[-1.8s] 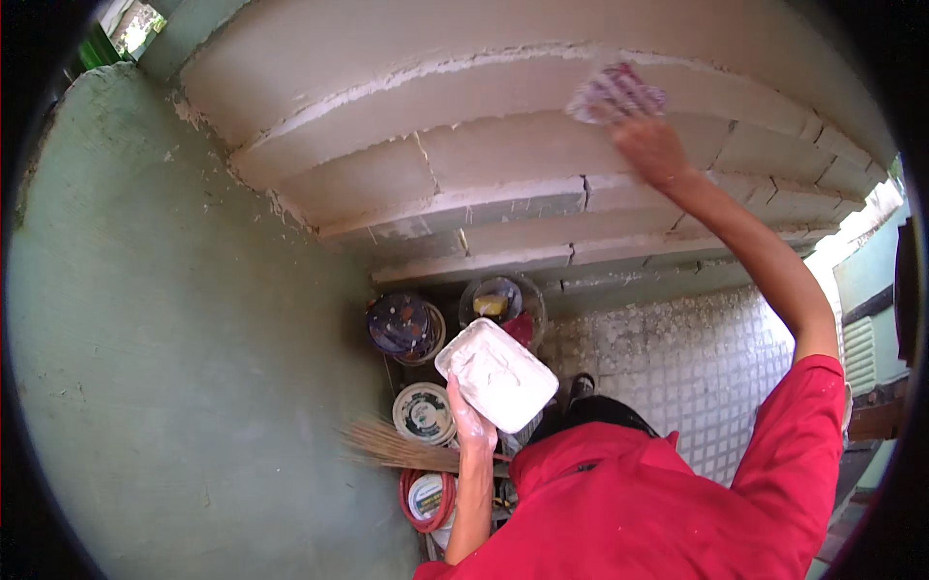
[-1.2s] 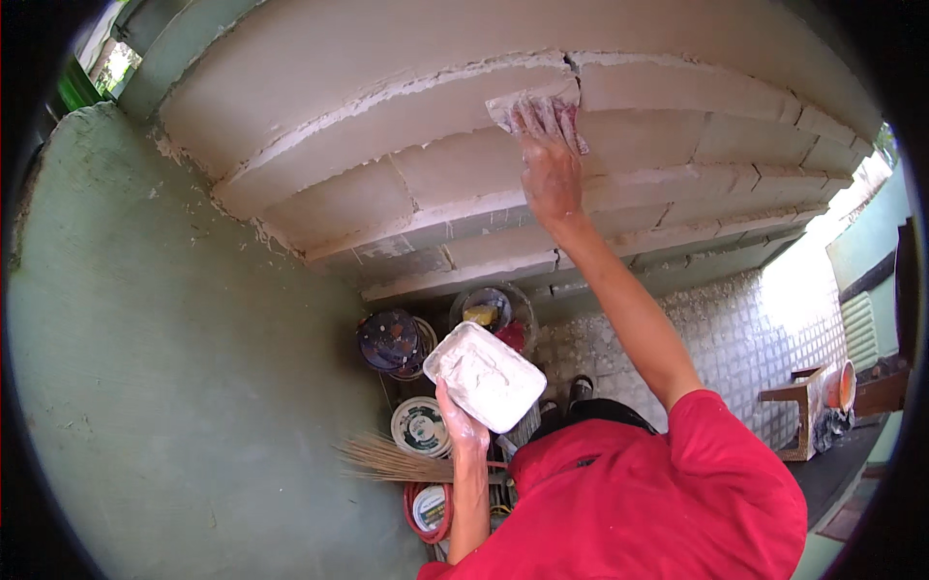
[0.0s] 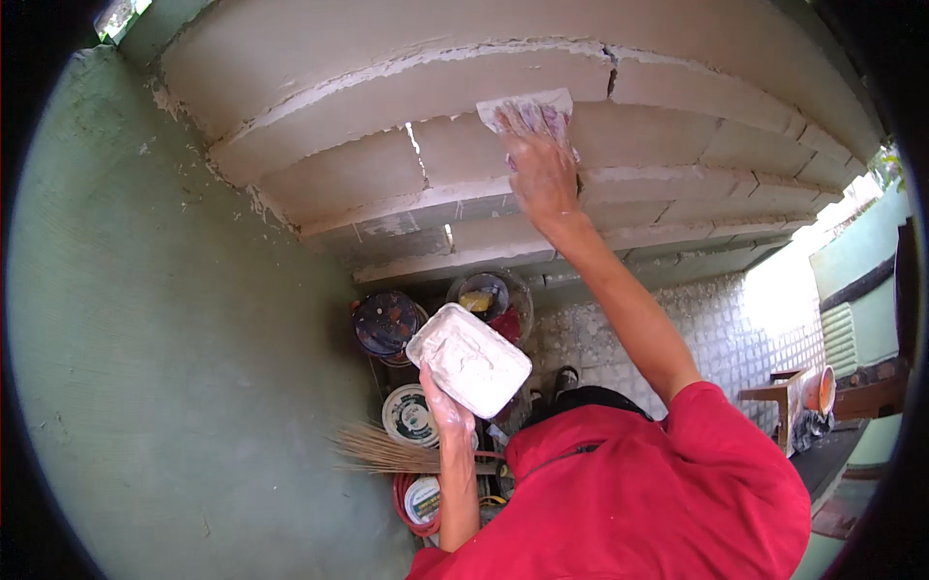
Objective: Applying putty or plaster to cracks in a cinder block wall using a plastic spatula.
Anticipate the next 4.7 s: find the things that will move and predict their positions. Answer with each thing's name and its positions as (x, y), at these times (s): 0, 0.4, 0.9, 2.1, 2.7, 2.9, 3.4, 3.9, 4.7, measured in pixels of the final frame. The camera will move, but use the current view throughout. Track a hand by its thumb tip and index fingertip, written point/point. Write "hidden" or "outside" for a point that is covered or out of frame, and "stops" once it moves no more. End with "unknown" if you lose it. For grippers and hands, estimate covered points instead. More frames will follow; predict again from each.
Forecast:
red plastic spatula: (530, 119) (598, 200) (601, 199) (562, 121) (388, 109) (501, 111) (541, 96) (542, 107) (491, 86)
white rectangular putty tub: (469, 360) (472, 369) (509, 350) hidden (460, 354) (449, 361) (429, 359) (435, 352) (436, 355)
left hand: (419, 364)/(437, 341) (426, 373)/(443, 351) (462, 359)/(473, 336) unknown
right hand: (524, 155)/(506, 113) (621, 186)/(609, 178) (626, 201)/(611, 184) (557, 126)/(563, 112) (384, 126)/(387, 100) (492, 112)/(492, 92) (525, 126)/(511, 97) (534, 142)/(517, 108) (490, 126)/(471, 86)

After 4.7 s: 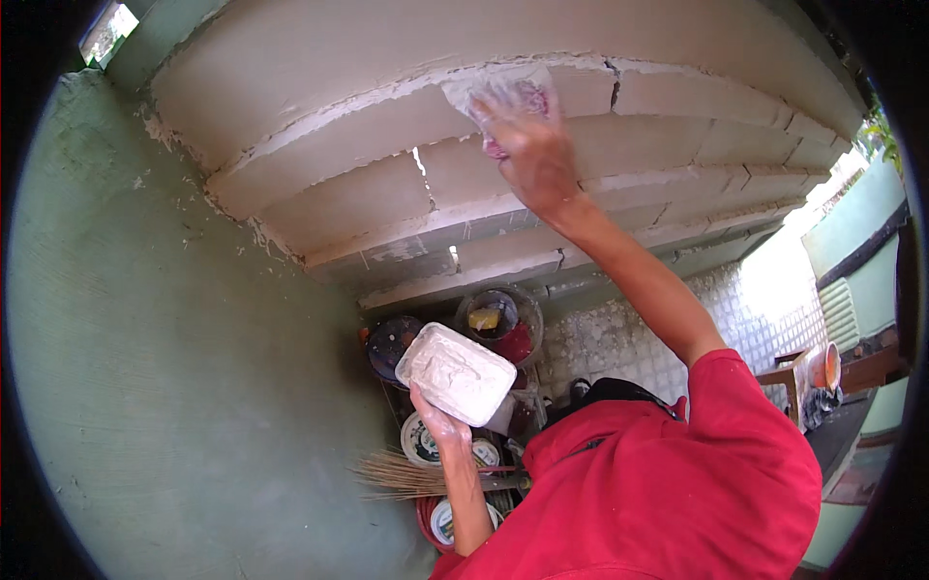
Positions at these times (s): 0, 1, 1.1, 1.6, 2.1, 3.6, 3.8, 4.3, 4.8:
red plastic spatula: (504, 103) (403, 121) (369, 147) (394, 148) (460, 117) (278, 139) (375, 92) (297, 145) (354, 136)
white rectangular putty tub: (456, 374) (442, 382) (436, 387) (437, 392) (432, 406) (441, 425) (454, 412) (477, 395) (456, 422)
left hand: (408, 382)/(425, 357) (394, 398)/(411, 369) (391, 401)/(407, 373) (391, 411)/(405, 383) (391, 425)/(403, 396) (401, 450)/(409, 419) (410, 436)/(419, 406) (431, 419)/(443, 390) (413, 445)/(422, 415)
right hand: (504, 144)/(485, 104) (420, 155)/(399, 108) (405, 177)/(379, 132) (384, 189)/(358, 158) (446, 156)/(435, 104) (311, 186)/(318, 179) (394, 131)/(392, 127) (315, 197)/(301, 189) (344, 180)/(327, 154)

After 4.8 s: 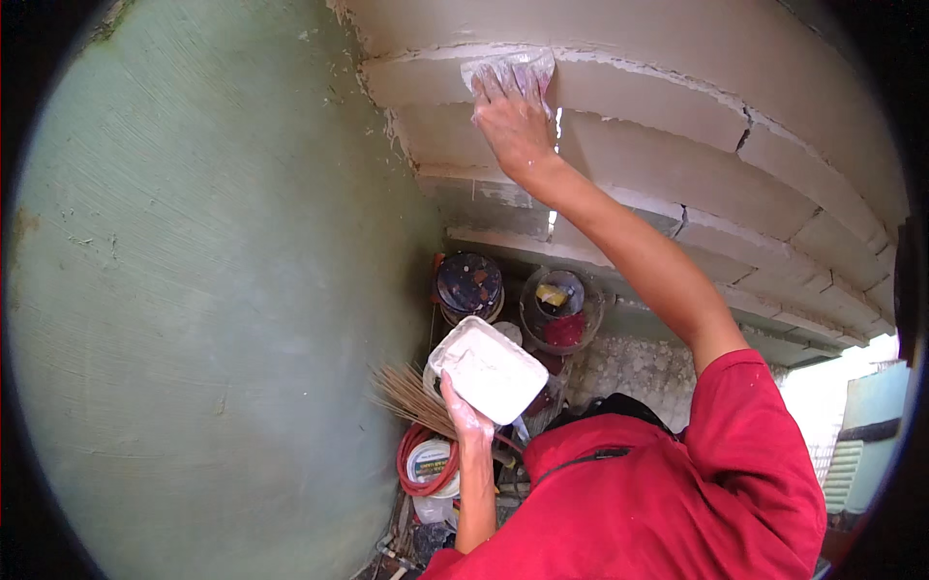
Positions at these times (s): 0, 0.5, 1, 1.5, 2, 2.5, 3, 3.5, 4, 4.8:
red plastic spatula: (509, 78) (444, 110) (628, 112) (690, 124) (736, 255) (740, 339) (759, 354) (762, 371) (751, 361) (753, 317)
white rectangular putty tub: (488, 370) (471, 381) (481, 371) (527, 357) (584, 350) (697, 338) (742, 358) (748, 367) (739, 371) (715, 324)
left hand: (440, 372)/(459, 351) (423, 389)/(441, 366) (432, 372)/(450, 350) (479, 349)/(501, 329) (545, 332)/(563, 319) (678, 309)/(690, 308) (733, 329)/(737, 328) (740, 339)/(741, 338) (732, 340)/(733, 340) (698, 290)/(708, 293)
right hand: (487, 111)/(481, 83) (450, 123)/(449, 116) (636, 103)/(640, 114) (696, 115)/(700, 118) (757, 247)/(751, 241) (752, 330)/(749, 322) (771, 345)/(766, 339) (771, 360)/(763, 366) (756, 356)/(752, 358) (762, 325)/(756, 316)

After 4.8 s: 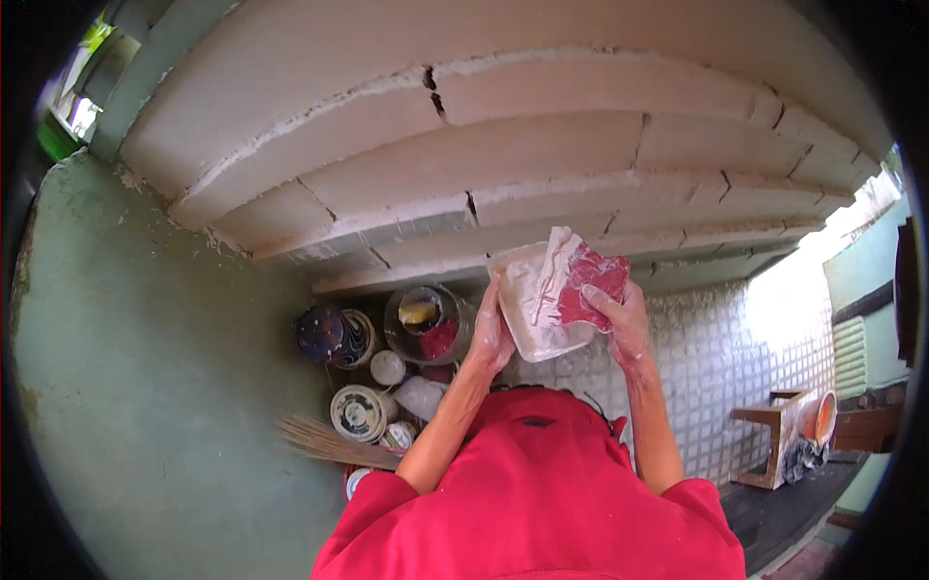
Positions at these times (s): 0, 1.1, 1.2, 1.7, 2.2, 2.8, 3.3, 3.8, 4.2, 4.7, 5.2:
red plastic spatula: (576, 281) (538, 107) (543, 115) (608, 99) (646, 100) (662, 117) (712, 118) (594, 110) (486, 109) (455, 119) (521, 118)
white rectangular putty tub: (541, 300) (519, 236) (517, 240) (505, 256) (505, 275) (521, 289) (503, 304) (456, 301) (436, 305) (434, 310) (432, 315)
left hand: (496, 275)/(528, 268) (464, 211)/(503, 206) (464, 217)/(502, 212) (455, 233)/(492, 226) (454, 257)/(483, 248) (470, 273)/(491, 259) (453, 292)/(475, 278) (407, 289)/(433, 276) (388, 289)/(417, 278) unknown
right hand: (590, 287)/(585, 277) (545, 137)/(524, 112) (546, 144)/(526, 119) (604, 123)/(602, 102) (643, 122)/(636, 102) (663, 136)/(656, 112) (710, 126)/(713, 110) (594, 126)/(596, 89) (493, 144)/(486, 98) (469, 154)/(461, 115) (522, 140)/(516, 109)

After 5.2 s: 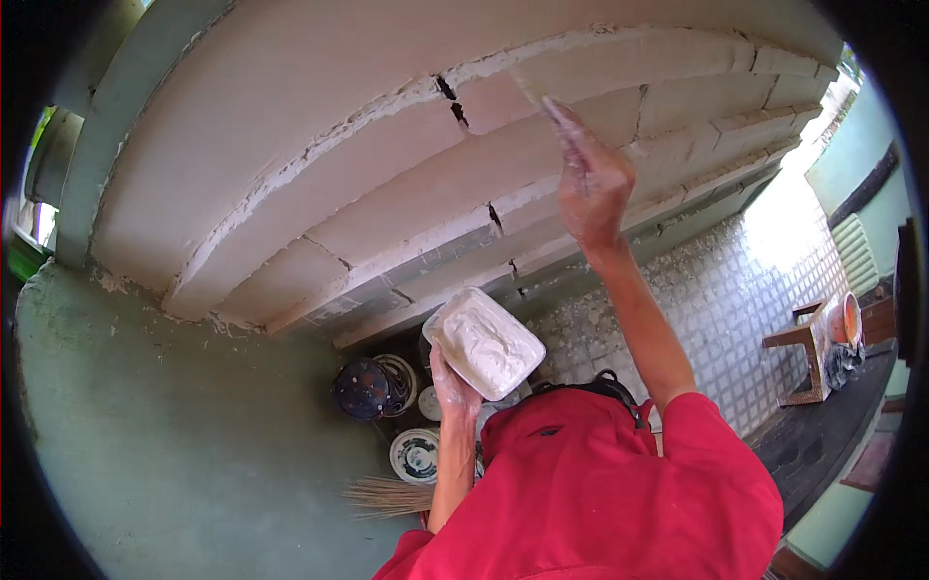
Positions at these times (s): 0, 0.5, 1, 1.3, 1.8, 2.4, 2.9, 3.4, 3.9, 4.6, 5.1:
red plastic spatula: (552, 117) (539, 147) (543, 150) (528, 136) (564, 124) (590, 128) (624, 124) (685, 121) (598, 107) (578, 128) (518, 128)
white rectangular putty tub: (483, 344) (473, 347) (474, 346) (473, 345) (474, 346) (476, 347) (491, 339) (515, 326) (496, 331) (468, 341) (467, 350)
left hand: (431, 341)/(456, 320) (422, 346)/(444, 326) (421, 345)/(444, 324) (421, 343)/(443, 322) (422, 346)/(442, 324) (425, 347)/(445, 323) (441, 341)/(458, 315) (463, 330)/(480, 306) (445, 335)/(463, 311) (417, 340)/(440, 317) (415, 353)/(438, 330)
right hand: (556, 141)/(546, 109) (551, 171)/(528, 147) (547, 170)/(528, 153) (528, 159)/(509, 139) (563, 140)/(547, 121) (598, 150)/(581, 132) (624, 141)/(613, 121) (674, 128)/(668, 111) (602, 128)/(600, 99) (585, 146)/(580, 132) (533, 152)/(525, 114)

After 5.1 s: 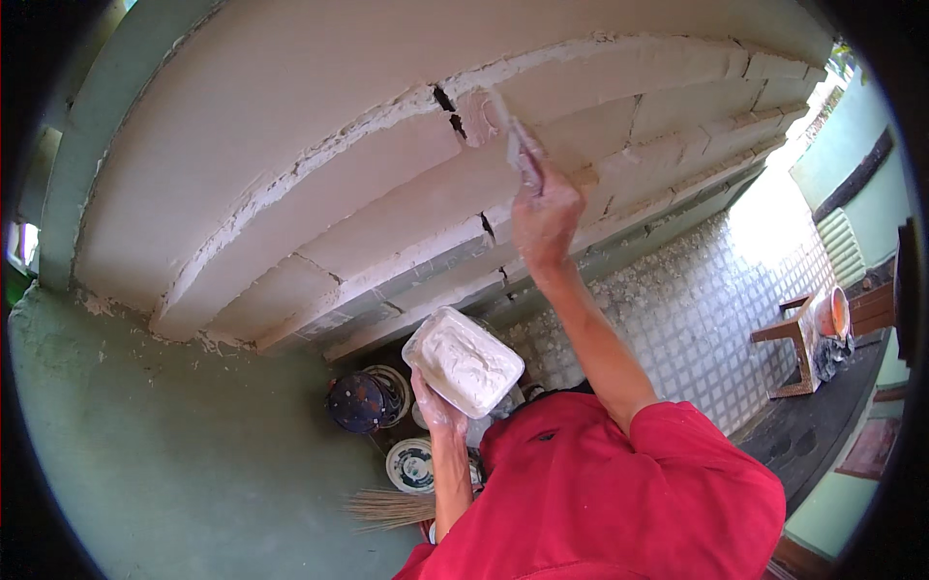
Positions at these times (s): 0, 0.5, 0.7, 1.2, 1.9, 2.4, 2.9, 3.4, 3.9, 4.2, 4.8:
red plastic spatula: (517, 142) (558, 137) (542, 133) (616, 110) (669, 119) (501, 147) (673, 118) (654, 123) (632, 107) (628, 125) (657, 125)
white rectangular putty tub: (463, 361) (458, 368) (456, 371) (460, 365) (483, 360) (484, 367) (515, 357) (524, 373) (528, 369) (523, 368) (520, 372)
right hand: (532, 166)/(525, 128) (560, 160)/(558, 137) (553, 148)/(551, 128) (620, 123)/(622, 100) (647, 122)/(642, 118) (526, 188)/(509, 141) (664, 130)/(668, 106) (643, 138)/(642, 119) (630, 134)/(624, 112) (623, 152)/(620, 129) (645, 152)/(650, 128)

